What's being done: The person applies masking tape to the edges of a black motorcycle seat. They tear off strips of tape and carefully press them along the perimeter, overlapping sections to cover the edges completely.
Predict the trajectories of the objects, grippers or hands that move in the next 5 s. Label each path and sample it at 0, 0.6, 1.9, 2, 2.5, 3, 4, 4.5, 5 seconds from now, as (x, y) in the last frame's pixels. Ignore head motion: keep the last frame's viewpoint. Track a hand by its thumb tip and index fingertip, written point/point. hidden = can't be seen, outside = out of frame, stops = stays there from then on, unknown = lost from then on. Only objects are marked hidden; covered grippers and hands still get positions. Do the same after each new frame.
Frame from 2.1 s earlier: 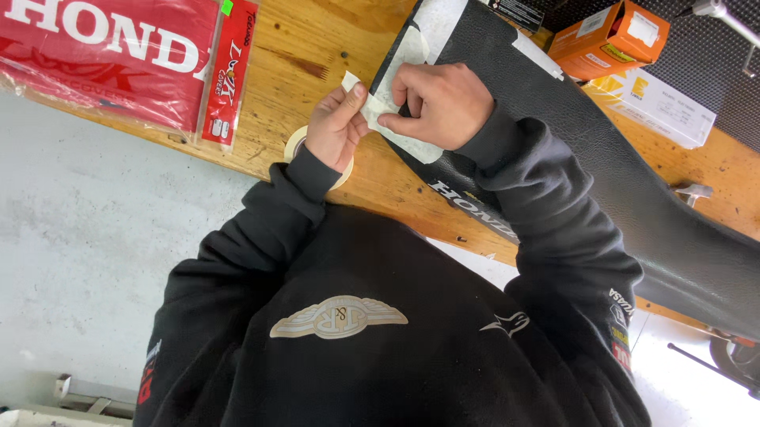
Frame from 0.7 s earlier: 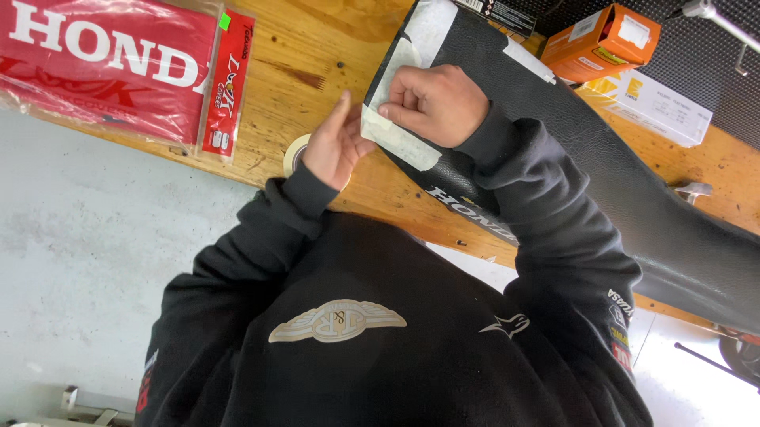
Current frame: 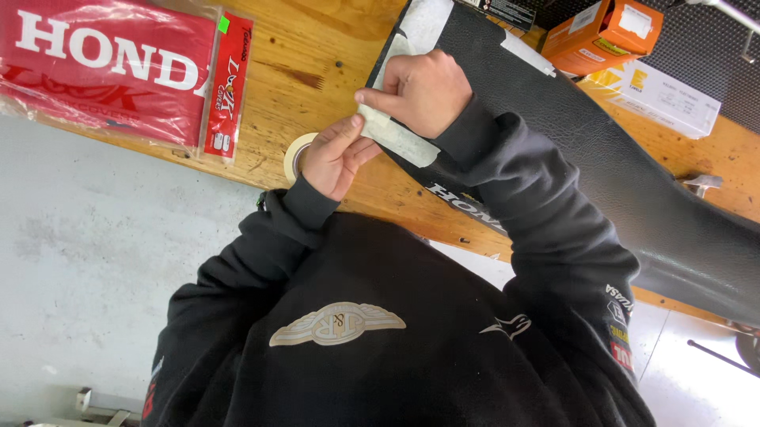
long masking tape strip: (398, 138) (385, 134) (379, 133) (381, 133) (382, 132) (374, 127) (398, 140) stops
left hand: (359, 118)/(358, 135) (357, 130)/(360, 134) (358, 133)/(367, 131) (363, 138)/(369, 137) (362, 136)/(366, 133) (351, 125)/(348, 123) (369, 130)/(359, 120) (367, 126)/(358, 117) (361, 130)/(356, 111)
right hand: (359, 91)/(396, 99) (373, 116)/(397, 104) (378, 121)/(392, 107) (381, 122)/(392, 110) (392, 119)/(397, 120) (412, 180)/(418, 175) (373, 143)/(369, 141) (382, 143)/(378, 146) (372, 142)/(378, 146)

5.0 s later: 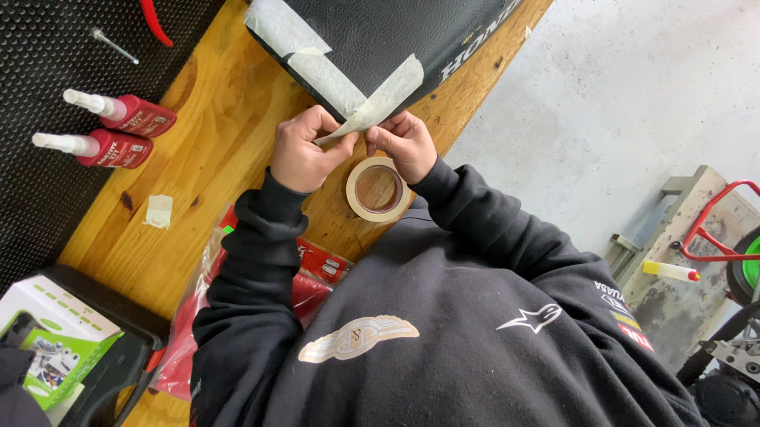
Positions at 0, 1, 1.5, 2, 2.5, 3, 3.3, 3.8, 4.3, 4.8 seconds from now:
long masking tape strip: (380, 103) (378, 102) (367, 115) (364, 118) (361, 120) (362, 116) (364, 114) (363, 116) (357, 120) (367, 115)
left hand: (358, 137)/(338, 137) (350, 134)/(332, 139) (356, 132)/(331, 127) (353, 134)/(335, 141) (347, 136)/(322, 142) (344, 129)/(335, 136) (342, 129)/(334, 133) (332, 118)/(323, 111) (342, 120)/(340, 124) (343, 127)/(343, 128)
right hand: (368, 131)/(372, 127) (357, 133)/(366, 143) (364, 142)/(358, 78) (362, 133)/(351, 81) (358, 141)/(349, 85) (355, 129)/(350, 81) (356, 131)/(351, 80) (355, 134)/(351, 80) (359, 115)/(350, 115) (350, 120)/(350, 118)

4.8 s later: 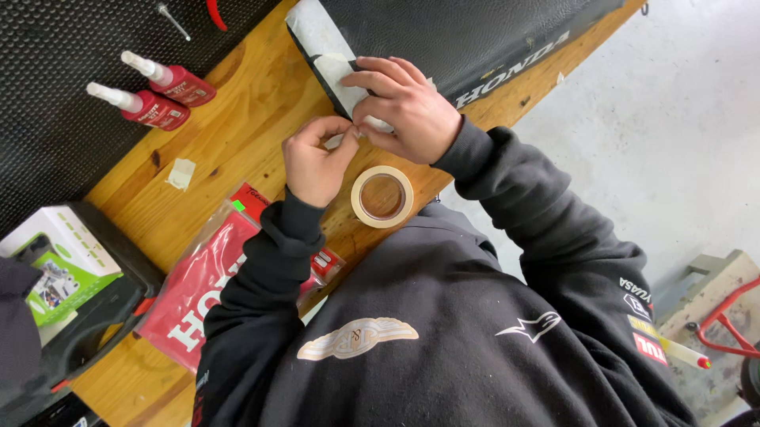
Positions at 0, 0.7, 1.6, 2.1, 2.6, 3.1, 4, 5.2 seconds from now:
long masking tape strip: (376, 123) (420, 90) (372, 123) (372, 123) (364, 124) stops
small masking tape scrap: hidden hidden (339, 144) (301, 162) (321, 191) stops
left hand: (353, 131)/(353, 132) (345, 129)/(351, 133) (328, 127)/(333, 129) (287, 147)/(265, 143) (312, 156)/(307, 154) (345, 144)/(334, 128) (366, 135)/(361, 142) (349, 132)/(350, 139)
right hand: (359, 125)/(360, 123) (356, 119)/(364, 122) (361, 119)/(363, 122) (363, 120)/(361, 119) (374, 117)/(359, 114) (374, 112)/(359, 114) (346, 123)/(359, 122) (336, 122)/(341, 106)

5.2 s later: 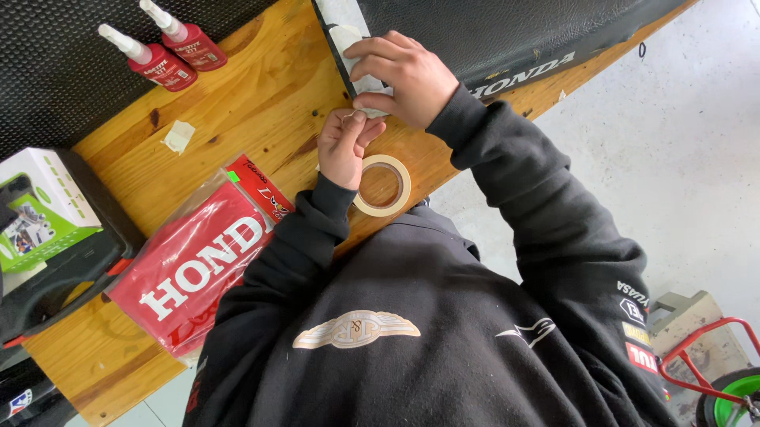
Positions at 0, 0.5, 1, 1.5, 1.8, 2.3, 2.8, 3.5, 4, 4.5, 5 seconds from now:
long masking tape strip: (374, 110) (376, 108) (376, 109) (383, 101) (382, 102) (382, 102) (382, 101) (384, 101) (381, 101) (387, 94) (373, 101)
left hand: (360, 113)/(359, 121) (359, 110)/(360, 116) (376, 117)/(378, 124) (373, 117)/(378, 115) (367, 115)/(374, 113) (369, 114)/(374, 108) (368, 105)/(372, 104) (361, 108)/(368, 102) (332, 95)/(363, 93) (340, 103)/(365, 105) (359, 107)/(365, 101)
right hand: (351, 98)/(358, 83) (354, 99)/(363, 80) (364, 98)/(360, 80) (378, 124)/(361, 73) (377, 119)/(359, 72) (382, 120)/(359, 72) (371, 121)/(358, 72) (378, 117)/(359, 72) (381, 116)/(357, 73) (356, 103)/(361, 75) (347, 83)/(366, 74)

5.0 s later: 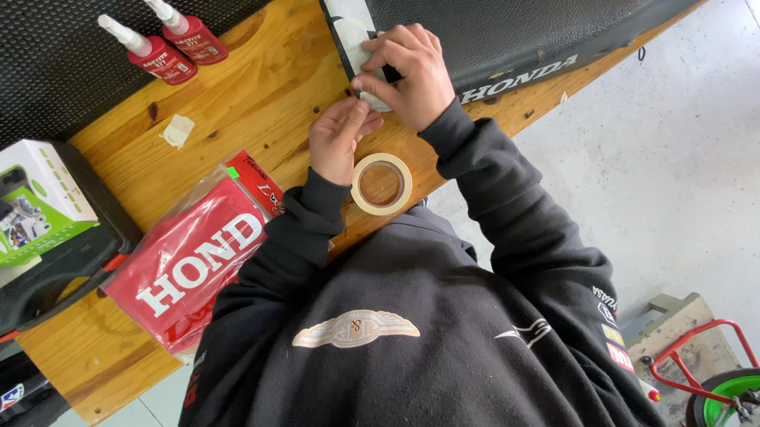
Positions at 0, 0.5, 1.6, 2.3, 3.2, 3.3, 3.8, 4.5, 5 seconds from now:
masking tape roll: (381, 184) (381, 184) (381, 184) (381, 184) (381, 184) (381, 184) (381, 184) (387, 177) (423, 176)
long masking tape strip: (375, 101) (390, 100) (382, 99) (390, 101) (395, 96) (393, 96) (403, 89) stops
left hand: (362, 106)/(368, 100) (365, 102)/(359, 96) (352, 102)/(353, 103) (366, 98)/(371, 117) (369, 88)/(370, 118) (364, 88)/(372, 112) (355, 96)/(370, 111) (352, 168)/(358, 150) (349, 169)/(347, 172)
right hand: (350, 82)/(370, 73) (384, 88)/(374, 80) (371, 91)/(375, 82) (375, 87)/(378, 80) (389, 75)/(379, 76) (389, 75)/(379, 78) (393, 200)/(394, 181) (394, 202)/(393, 184) (396, 186)/(395, 161)

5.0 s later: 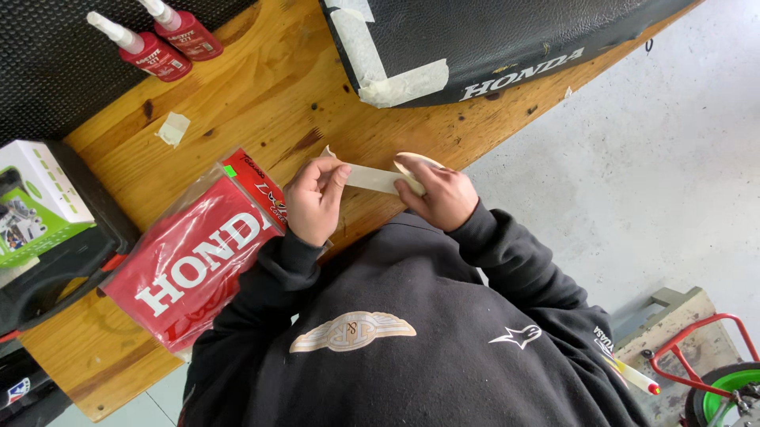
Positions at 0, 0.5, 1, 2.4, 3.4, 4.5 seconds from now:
masking tape roll: (423, 173) (427, 181) (421, 179) (404, 170) stops
short masking tape strip: (370, 179) (374, 195) (384, 202) (365, 115) (365, 72) (359, 81)
left hand: (347, 166)/(345, 169) (385, 193)/(367, 156) (386, 195)/(387, 195) (351, 125)/(341, 116) (348, 82)/(341, 86) (349, 76)/(340, 90)
right hand: (395, 183)/(394, 158) (395, 190)/(395, 187) (392, 198)/(389, 191) (387, 124)/(394, 115) (382, 66)/(401, 65) (379, 91)/(367, 72)

